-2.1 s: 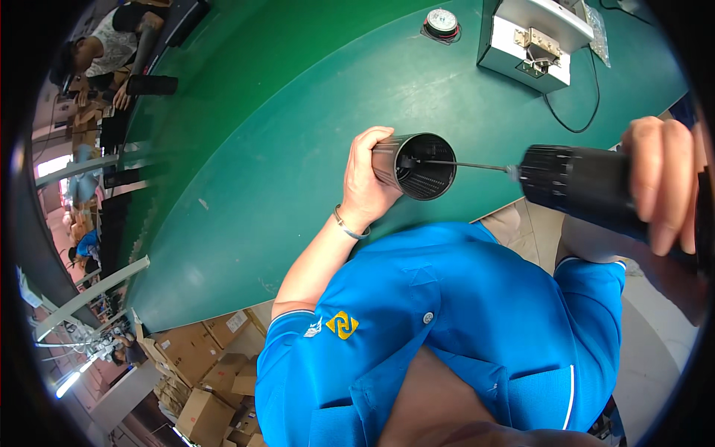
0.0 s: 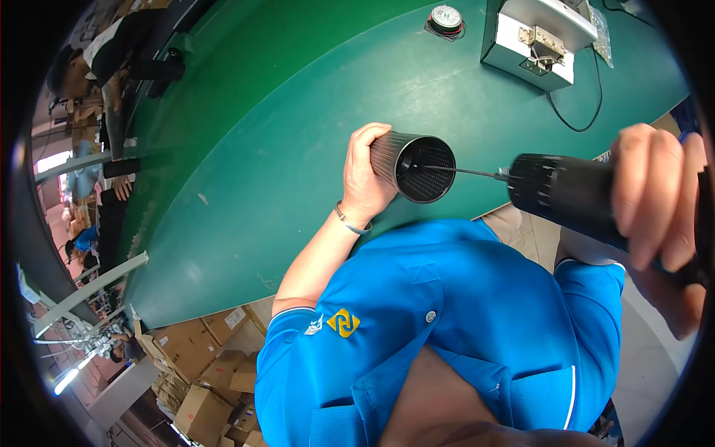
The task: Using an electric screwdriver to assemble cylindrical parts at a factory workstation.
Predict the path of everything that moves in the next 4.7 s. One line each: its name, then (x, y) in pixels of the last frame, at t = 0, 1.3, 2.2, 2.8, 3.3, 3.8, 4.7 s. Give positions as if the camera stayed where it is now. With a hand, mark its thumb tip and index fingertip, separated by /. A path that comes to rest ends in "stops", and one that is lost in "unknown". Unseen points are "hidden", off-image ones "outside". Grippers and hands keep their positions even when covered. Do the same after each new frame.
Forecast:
black electric screwdriver: (592, 198) (627, 140) (562, 88) (673, 131) (652, 149) (609, 181) (542, 174)
black ribbed cylindrical housing: (412, 165) (295, 66) (287, 2) stops
black ribbed cylindrical housing: (155, 70) (155, 70) (160, 61) (237, 19) (334, 115) (391, 158) (391, 165)
left hand: (407, 162)/(385, 128) (300, 68)/(294, 71) (186, 46)/(165, 66) (264, 23)/(240, 23) (351, 126)/(332, 93) (396, 165)/(370, 127) (394, 165)/(371, 132)

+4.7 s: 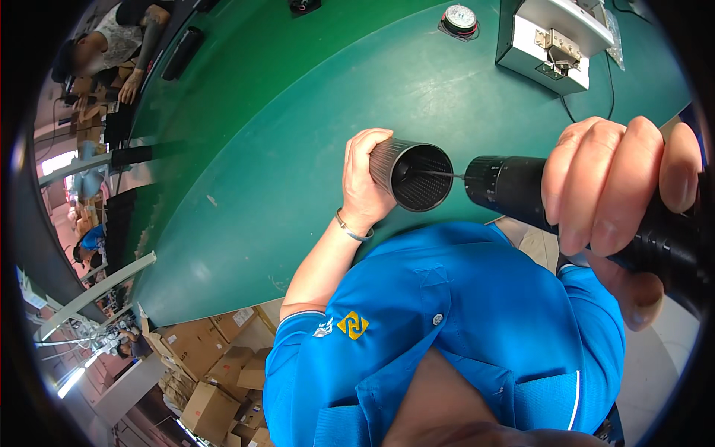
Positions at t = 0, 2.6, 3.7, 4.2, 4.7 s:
black electric screwdriver: (570, 203) (613, 214) hidden hidden (611, 210)
black ribbed cylindrical housing: (410, 173) (428, 170) (387, 117) (416, 156) (434, 169)
left hand: (409, 168)/(387, 135) (421, 164)/(396, 130) (399, 156)/(375, 106) (424, 166)/(384, 110) (426, 164)/(403, 129)

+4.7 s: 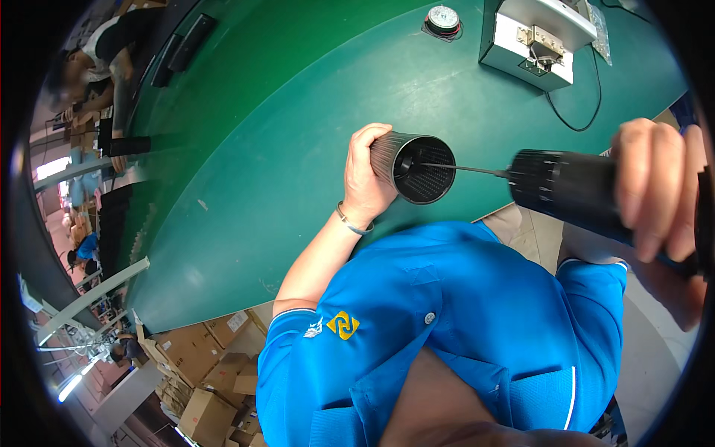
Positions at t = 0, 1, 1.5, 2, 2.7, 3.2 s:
black electric screwdriver: (592, 194) hidden hidden (603, 206) (564, 214) hidden
black ribbed cylindrical housing: (412, 167) (384, 119) (395, 148) (418, 172) (417, 175) (371, 146)
left hand: (409, 164)/(384, 129) (392, 156)/(366, 102) (406, 170)/(372, 121) (413, 170)/(390, 132) (414, 172)/(390, 133) (390, 167)/(351, 133)

